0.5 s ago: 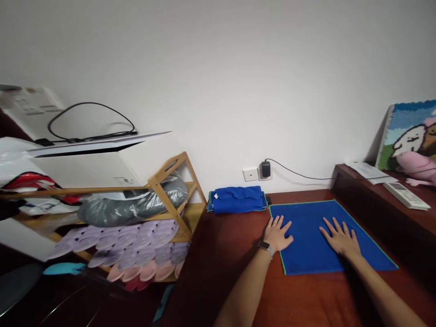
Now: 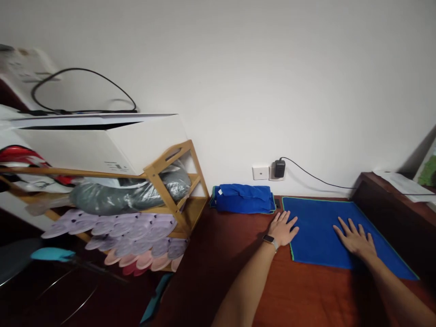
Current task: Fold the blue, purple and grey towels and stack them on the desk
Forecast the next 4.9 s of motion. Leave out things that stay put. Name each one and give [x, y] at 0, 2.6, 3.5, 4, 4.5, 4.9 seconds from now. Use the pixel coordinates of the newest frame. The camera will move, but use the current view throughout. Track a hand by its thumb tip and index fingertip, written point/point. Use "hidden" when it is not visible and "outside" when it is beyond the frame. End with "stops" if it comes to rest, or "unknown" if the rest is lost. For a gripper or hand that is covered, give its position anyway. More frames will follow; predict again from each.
long blue towel with white tag: [244, 198] outside outside outside [284, 326] outside
left hand: [300, 229]/[298, 217] outside outside [104, 264]/[123, 250] outside outside
right hand: [336, 228]/[341, 219] outside unknown

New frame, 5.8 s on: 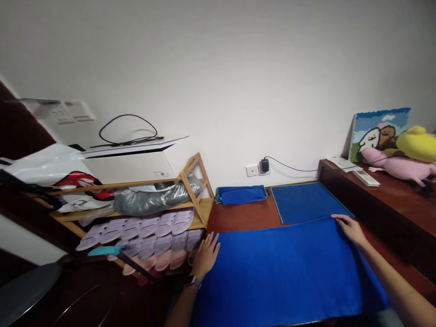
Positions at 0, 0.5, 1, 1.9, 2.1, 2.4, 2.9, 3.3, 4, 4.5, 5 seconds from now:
long blue towel with white tag: [285, 273] [281, 265] stops
left hand: [218, 244]/[218, 234] [224, 239]/[223, 228] stops
right hand: [335, 218]/[331, 216] [322, 228]/[320, 219] [324, 232]/[325, 222] [321, 230]/[322, 219] [327, 229]/[328, 219] [318, 226]/[319, 217] [294, 235]/[295, 224] [335, 230]/[336, 221] [301, 233]/[300, 222] [324, 228]/[327, 219] [294, 238]/[295, 226]

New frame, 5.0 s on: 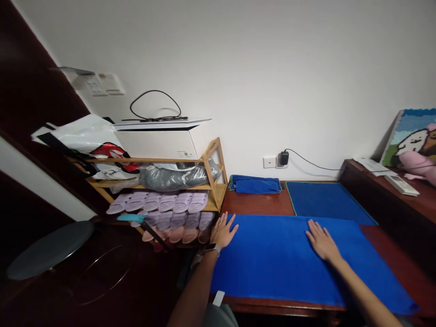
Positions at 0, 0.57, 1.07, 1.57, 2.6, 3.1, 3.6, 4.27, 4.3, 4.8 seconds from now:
long blue towel with white tag: [298, 258] [298, 258] [298, 258] [298, 258] [302, 258] [292, 255] [298, 256] [252, 261] stops
left hand: [237, 225]/[234, 214] [244, 232]/[244, 220] [243, 264]/[242, 246] [242, 259]/[241, 243] [252, 229]/[254, 220] unknown
right hand: [308, 234]/[309, 223] [313, 240]/[311, 227] [293, 263]/[293, 246] unknown

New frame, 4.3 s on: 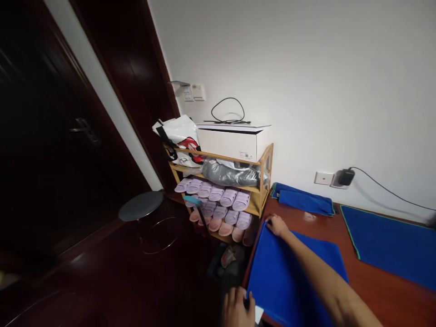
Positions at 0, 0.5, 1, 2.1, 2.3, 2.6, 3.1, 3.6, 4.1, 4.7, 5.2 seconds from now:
long blue towel with white tag: [298, 279] [299, 280] outside [324, 295] [326, 294] [321, 281] [324, 288] [320, 284] stops
left hand: [246, 289]/[248, 298] [247, 286]/[248, 290] [275, 265]/[265, 258] [298, 236]/[301, 233] [308, 245]/[310, 236] [290, 245]/[286, 233] [305, 249]/[302, 234] [324, 254]/[323, 240] [293, 238]/[289, 226] [339, 259]/[334, 244] [284, 237]/[278, 224]
right hand: [268, 223]/[265, 221] [270, 219]/[268, 220] [424, 240]/[396, 227] [340, 276]/[337, 261] [327, 303]/[334, 284] [337, 272]/[331, 253] [343, 265]/[345, 251] [337, 257]/[337, 243] [338, 257]/[338, 244] stops

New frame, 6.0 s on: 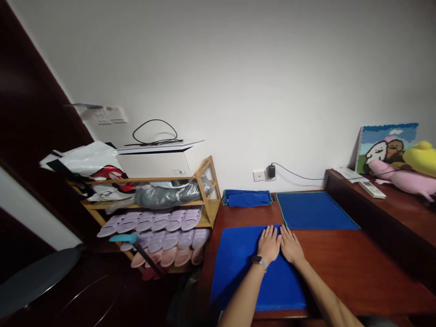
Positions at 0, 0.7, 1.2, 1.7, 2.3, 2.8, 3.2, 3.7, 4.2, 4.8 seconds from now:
left hand: [280, 236]/[277, 228] [246, 239]/[241, 228] [244, 239]/[240, 228] [281, 236]/[278, 226] [237, 239]/[231, 230] [280, 248]/[277, 236] [232, 257]/[228, 245] [231, 259]/[229, 244] [257, 280]/[252, 260] [253, 288]/[252, 264]
right hand: [280, 237]/[280, 228] [278, 236]/[279, 226] [277, 236]/[279, 224] [278, 240]/[277, 228] [277, 237]/[279, 228] [280, 250]/[280, 238] [279, 248]/[282, 237] [283, 266]/[285, 251] [283, 267]/[285, 251] [286, 285]/[287, 266]

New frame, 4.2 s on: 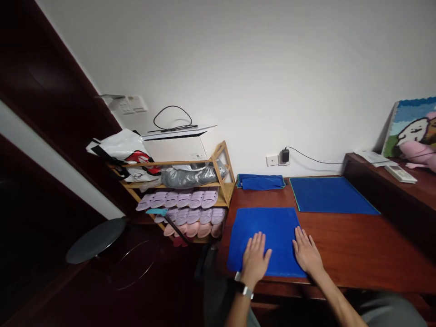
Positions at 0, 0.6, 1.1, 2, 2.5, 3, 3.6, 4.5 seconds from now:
left hand: [269, 251]/[265, 234] [266, 256]/[265, 237] [256, 258]/[253, 241] [268, 237]/[264, 224] [241, 236]/[237, 224] [288, 229]/[285, 217] [242, 227]/[239, 217] [280, 217]/[278, 208]
right hand: [294, 242]/[296, 230] [295, 257]/[297, 242] [296, 257]/[298, 242] [294, 248]/[297, 235] [290, 230]/[292, 220] [291, 231]/[292, 221] [289, 228]/[292, 219] [287, 218]/[289, 210]

